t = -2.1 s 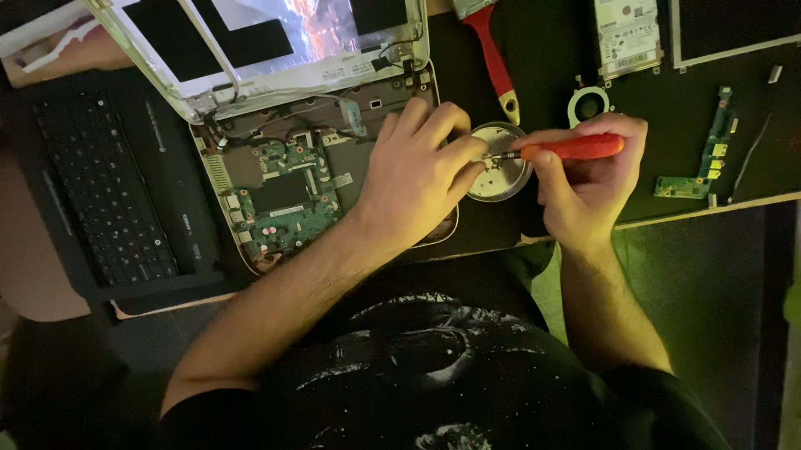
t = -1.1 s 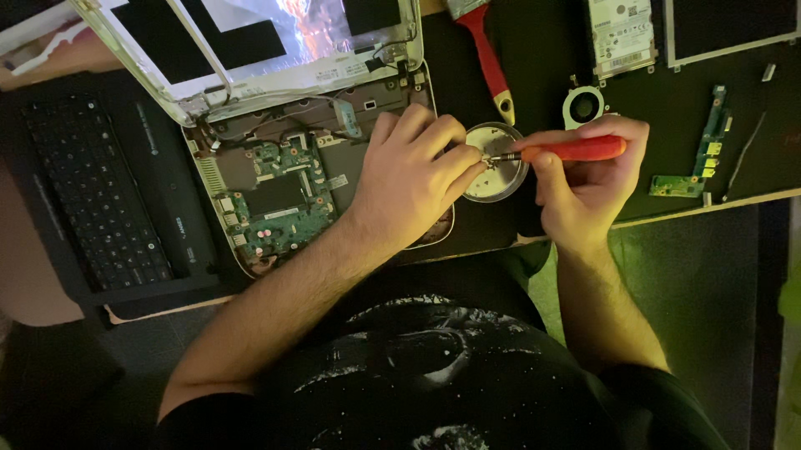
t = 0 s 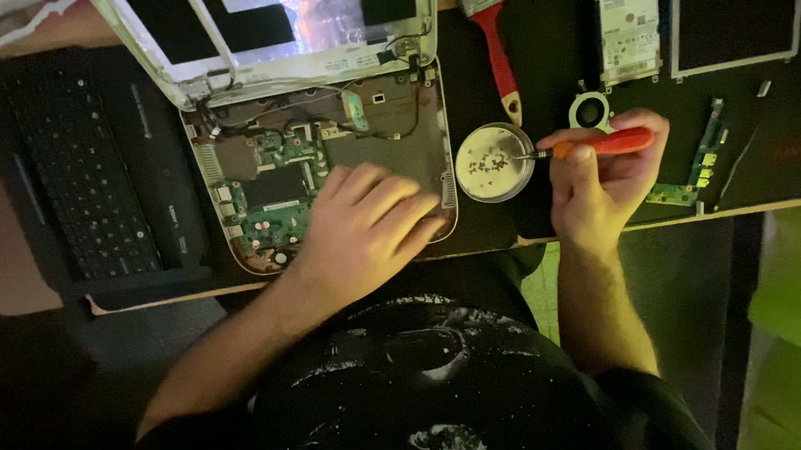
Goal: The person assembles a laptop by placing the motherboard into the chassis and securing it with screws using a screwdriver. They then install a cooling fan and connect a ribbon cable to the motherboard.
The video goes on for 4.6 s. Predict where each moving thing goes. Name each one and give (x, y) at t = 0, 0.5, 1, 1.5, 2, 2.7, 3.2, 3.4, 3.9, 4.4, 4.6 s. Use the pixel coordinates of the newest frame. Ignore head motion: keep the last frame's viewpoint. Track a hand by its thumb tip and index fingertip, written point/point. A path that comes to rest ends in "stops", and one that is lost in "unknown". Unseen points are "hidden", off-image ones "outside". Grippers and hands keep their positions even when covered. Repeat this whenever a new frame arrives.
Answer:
red-orange screwdriver: (598, 145) (453, 210) (265, 241) (267, 254) (267, 255) (243, 261) hidden hidden hidden hidden hidden
left hand: (443, 214)/(429, 204) (295, 275)/(255, 287) (250, 287)/(233, 285) (237, 287)/(224, 289) (227, 290)/(220, 290) (237, 288)/(226, 288) (242, 287)/(222, 288) (234, 296)/(221, 293) (239, 288)/(223, 291) (248, 285)/(233, 288) (243, 290)/(233, 292)
right hand: (583, 144)/(613, 138) (430, 218)/(468, 186) (235, 264)/(246, 220) (235, 269)/(252, 238) (236, 266)/(254, 248) (227, 271)/(230, 254) (210, 278)/(241, 276) (217, 270)/(206, 290) (229, 266)/(246, 287) (223, 271)/(230, 267) (213, 288)/(224, 285)

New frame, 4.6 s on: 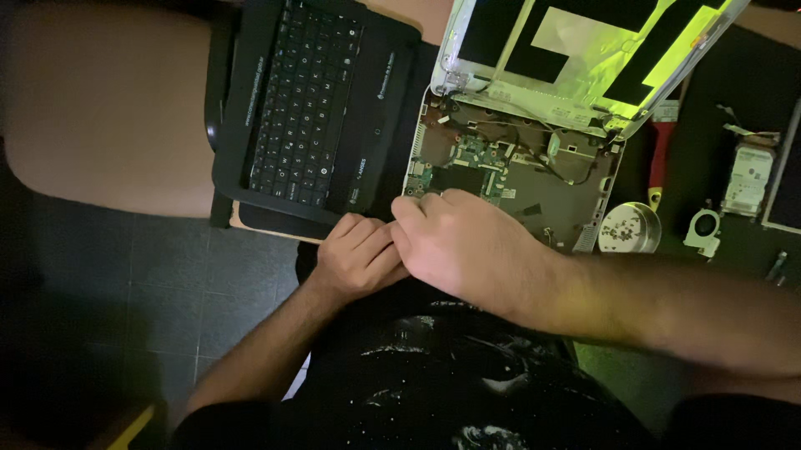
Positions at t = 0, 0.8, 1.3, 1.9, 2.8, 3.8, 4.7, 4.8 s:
red-orange screwdriver: hidden hidden hidden hidden (650, 329) (678, 251) (619, 266) (616, 264)
left hand: (417, 250)/(400, 248) (421, 248)/(399, 242) (421, 248)/(397, 241) (422, 259)/(400, 247) (432, 178)/(461, 179) (432, 183)/(457, 196) (568, 253)/(589, 235) (572, 248)/(580, 241)
right hand: (408, 237)/(419, 238) (448, 237)/(425, 234) (460, 237)/(417, 230) (422, 232)/(424, 246) (617, 331)/(618, 319) (659, 231)/(674, 240) (620, 264)/(642, 271) (615, 260)/(638, 268)

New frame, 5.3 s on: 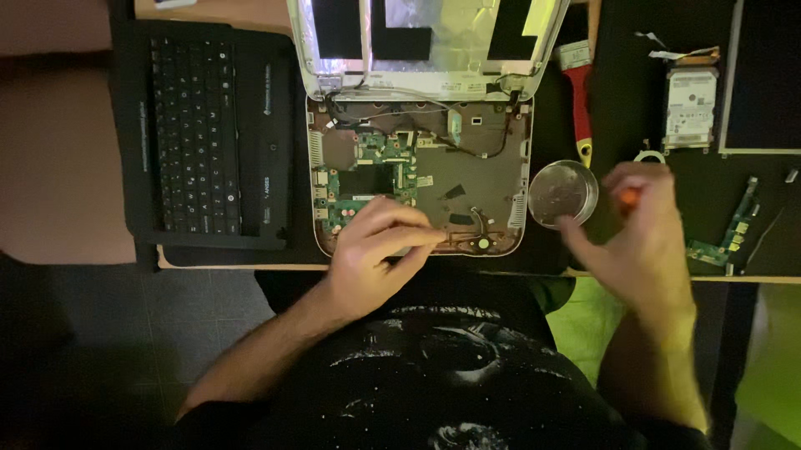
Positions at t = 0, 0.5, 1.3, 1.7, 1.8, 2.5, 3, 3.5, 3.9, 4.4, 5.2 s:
red-orange screwdriver: (628, 198) (598, 199) (563, 239) (509, 266) (505, 267) (511, 271) (512, 269) (515, 269) (528, 231) (390, 113) (374, 127)
round metal screw tin: (563, 194) (573, 200) (598, 188) stops
tiny screw: hidden hidden hidden (432, 247) (431, 248) (434, 252) (434, 252) (433, 249) (435, 222) hidden hidden
left hand: (437, 238)/(442, 237) (433, 248)/(433, 238) (430, 254)/(416, 237) (426, 248)/(407, 228) (428, 250)/(409, 229) (431, 253)/(408, 235) (432, 255)/(403, 241) (435, 257)/(404, 239) (388, 232)/(358, 197) (403, 250)/(372, 199) (395, 234)/(363, 187)
right hand: (564, 224)/(612, 183) (547, 232)/(596, 200) (558, 246)/(539, 222) (505, 281)/(505, 263) (502, 283)/(503, 265) (510, 285)/(512, 266) (511, 280)/(514, 262) (517, 280)/(520, 262) (535, 234)/(531, 219) (368, 141)/(378, 88) (359, 140)/(363, 107)

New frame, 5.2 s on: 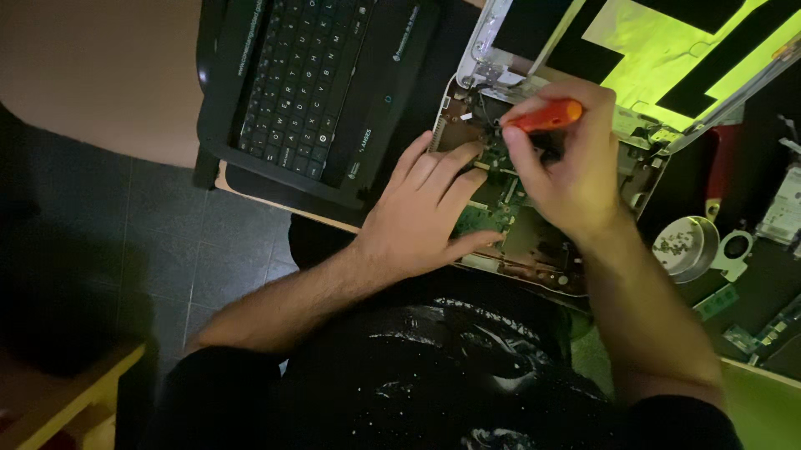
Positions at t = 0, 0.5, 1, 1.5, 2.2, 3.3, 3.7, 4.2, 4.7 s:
red-orange screwdriver: (541, 119) (531, 129) (510, 138) hidden hidden hidden hidden hidden hidden
right hand: (510, 125)/(545, 94) (501, 137)/(529, 107) (507, 144)/(531, 150) (493, 128)/(570, 146) (478, 149)/(521, 131) (499, 138)/(506, 128) (534, 131)/(510, 121) (532, 140)/(509, 133) (539, 132)/(517, 149)

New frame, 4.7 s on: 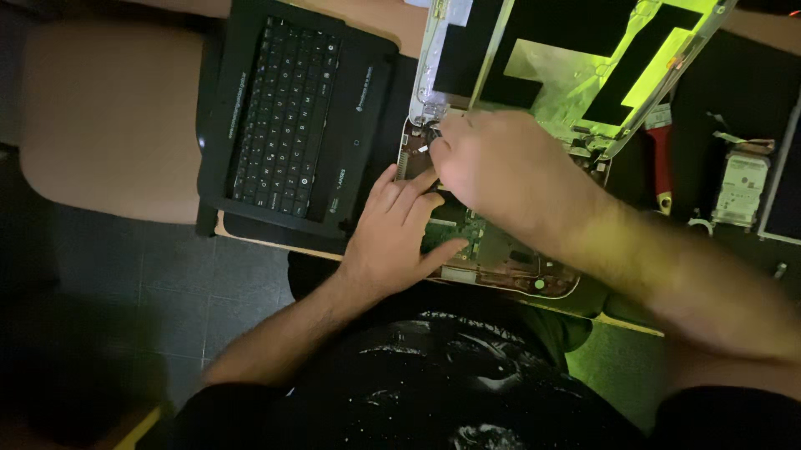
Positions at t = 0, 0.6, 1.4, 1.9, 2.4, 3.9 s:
red-orange screwdriver: hidden hidden hidden (528, 257) (590, 275) (594, 253)
left hand: (465, 242)/(440, 205) (464, 241)/(440, 204) (463, 240)/(439, 195) (461, 236)/(448, 199) (471, 237)/(461, 191) (480, 251)/(467, 233)
right hand: (483, 153)/(467, 169) (457, 162)/(448, 171) (450, 160)/(452, 174) (540, 271)/(537, 269) (578, 314)/(584, 272) (697, 268)/(720, 215)

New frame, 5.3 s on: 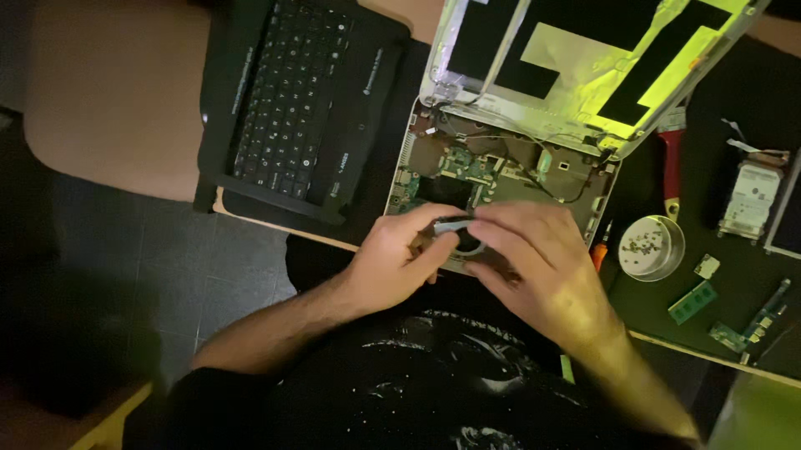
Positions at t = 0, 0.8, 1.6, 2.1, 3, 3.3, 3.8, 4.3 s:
laptop cooling fan: (461, 236) (456, 219) (423, 178) (419, 173) stops
left hand: (454, 239)/(465, 220) (398, 181)/(402, 161) (393, 202)/(388, 203) (400, 202)/(390, 199) (398, 199)/(393, 196) (393, 195)/(393, 191) (392, 186)/(394, 188) (398, 188)/(399, 185)
right hand: (469, 259)/(473, 226) (457, 241)/(456, 213) (429, 194)/(425, 176) (422, 186)/(420, 169) (421, 182)/(423, 180) (428, 187)/(427, 178) (425, 181)/(430, 186) (422, 185)/(422, 183)

